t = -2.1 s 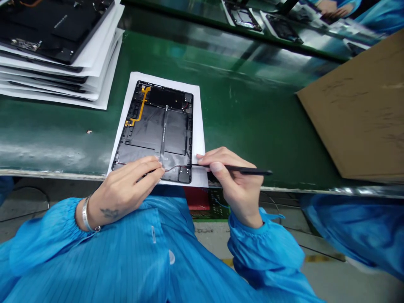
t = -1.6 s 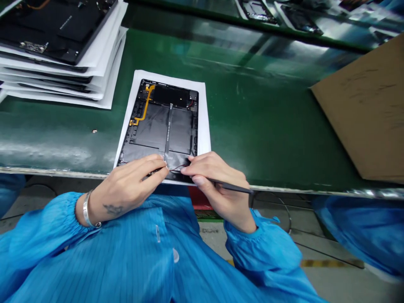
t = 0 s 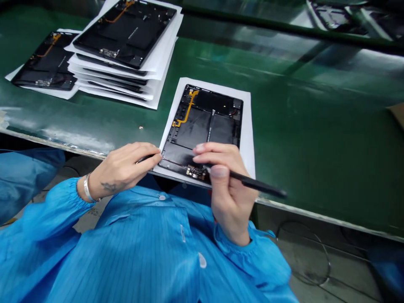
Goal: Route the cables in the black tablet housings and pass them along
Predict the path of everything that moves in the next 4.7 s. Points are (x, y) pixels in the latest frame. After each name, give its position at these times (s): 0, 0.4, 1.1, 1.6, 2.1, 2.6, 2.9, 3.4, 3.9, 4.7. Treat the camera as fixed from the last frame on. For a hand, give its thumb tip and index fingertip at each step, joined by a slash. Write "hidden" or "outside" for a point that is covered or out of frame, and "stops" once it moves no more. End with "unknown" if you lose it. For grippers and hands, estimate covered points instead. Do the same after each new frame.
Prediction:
black plastic pry stick: (246, 180) (227, 167) (210, 211) (238, 199) (201, 163) (197, 161) (233, 182) (195, 217) (231, 211) (240, 164)
left hand: (149, 163)/(163, 159) (157, 167)/(167, 157) (157, 169)/(168, 162) (166, 176)/(177, 162) (168, 174)/(180, 163) (164, 176)/(174, 164) (159, 172)/(167, 164) (167, 174)/(178, 164) (154, 165)/(169, 159) (146, 141)/(155, 147)
right hand: (212, 163)/(192, 163) (212, 166)/(200, 140) (192, 186)/(183, 175) (200, 174)/(189, 169) (181, 157)/(171, 160) (176, 155)/(169, 162) (199, 169)/(191, 172) (182, 190)/(175, 183) (195, 183)/(184, 174) (228, 158)/(196, 156)

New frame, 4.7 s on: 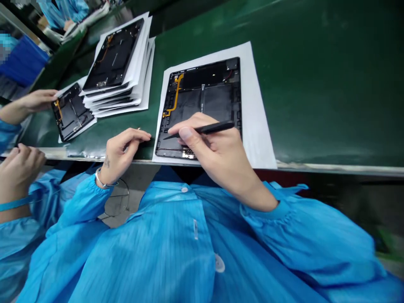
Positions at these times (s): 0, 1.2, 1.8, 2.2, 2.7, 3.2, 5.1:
right hand: (178, 127)/(168, 136) (147, 174)/(117, 174) (140, 187)/(108, 189) unknown

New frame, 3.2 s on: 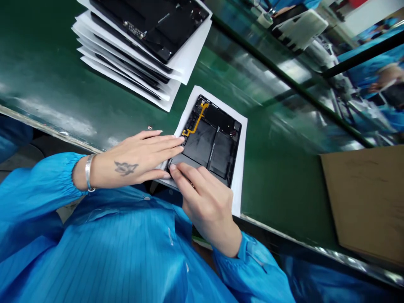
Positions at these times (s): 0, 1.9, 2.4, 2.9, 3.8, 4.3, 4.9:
black tablet housing with orange cable: (208, 145) (208, 145) (208, 145) (206, 144) (203, 142) (264, 40) outside
white paper sheet: (210, 146) (210, 146) (210, 146) (210, 146) (203, 142) (210, 99) (230, 32)

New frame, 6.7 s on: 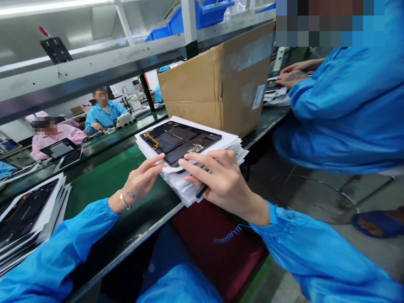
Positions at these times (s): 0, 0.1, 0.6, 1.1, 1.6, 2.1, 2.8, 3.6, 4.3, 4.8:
black plastic pry stick: (204, 187) (201, 192) (204, 193) (207, 195) (210, 197) (203, 198) (192, 179) (193, 180) (209, 174) (198, 191)
black tablet housing with orange cable: (180, 141) (180, 141) (180, 141) (180, 141) (182, 141) (189, 130) (191, 113) (191, 126) (188, 132) (199, 133)
white paper sheet: (183, 145) (183, 145) (183, 145) (183, 145) (186, 146) (190, 136) (185, 117) (185, 129) (189, 137) (190, 134)
black tablet housing: hidden hidden hidden hidden hidden (175, 146) (175, 146) (175, 146) (175, 146) (191, 140)
white paper sheet: hidden hidden hidden hidden hidden (180, 154) (180, 154) (180, 154) (179, 149) (186, 141)
left hand: (156, 172)/(167, 169) (155, 172)/(166, 169) (153, 168)/(170, 165) (159, 174)/(166, 171) (169, 162)/(163, 166) (170, 136)/(156, 141) (161, 110)/(144, 118) (167, 128)/(152, 131) (167, 143)/(169, 146) (168, 130)/(161, 133)
right hand: (187, 173)/(181, 162) (186, 176)/(178, 166) (190, 181)/(176, 173) (187, 180)/(177, 173) (192, 175)/(181, 169) (189, 179)/(178, 177) (179, 168)/(173, 163) (177, 172)/(174, 166) (188, 154)/(180, 153) (184, 175)/(176, 168)

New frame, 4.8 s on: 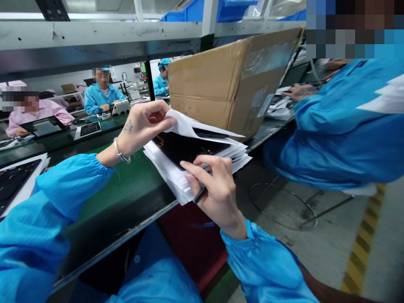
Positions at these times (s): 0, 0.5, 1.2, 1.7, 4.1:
black plastic pry stick: (202, 190) (198, 186) (204, 186) (221, 201) outside
black tablet housing with orange cable: (205, 130) (204, 128) (188, 134) (190, 128) (180, 132)
white paper sheet: (196, 130) (197, 130) (189, 138) (192, 134) (183, 138)
black tablet housing: (207, 136) (208, 137) (186, 152) (194, 143) hidden
white paper sheet: (197, 136) (198, 141) (186, 158) (197, 149) hidden
left hand: (180, 121)/(170, 123) (181, 124)/(174, 125) (175, 172)/(178, 159) (181, 141)/(177, 144) outside
right hand: (188, 173)/(181, 164) (184, 169)/(178, 164) (190, 165)/(187, 169) (200, 172)/(193, 168) (75, 293)/(80, 286)

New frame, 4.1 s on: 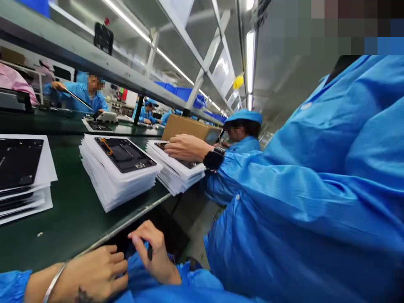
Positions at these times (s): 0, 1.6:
left hand: (124, 284)/(119, 283) (157, 153)/(168, 149)
right hand: (134, 238)/(128, 241) (179, 191)/(181, 187)

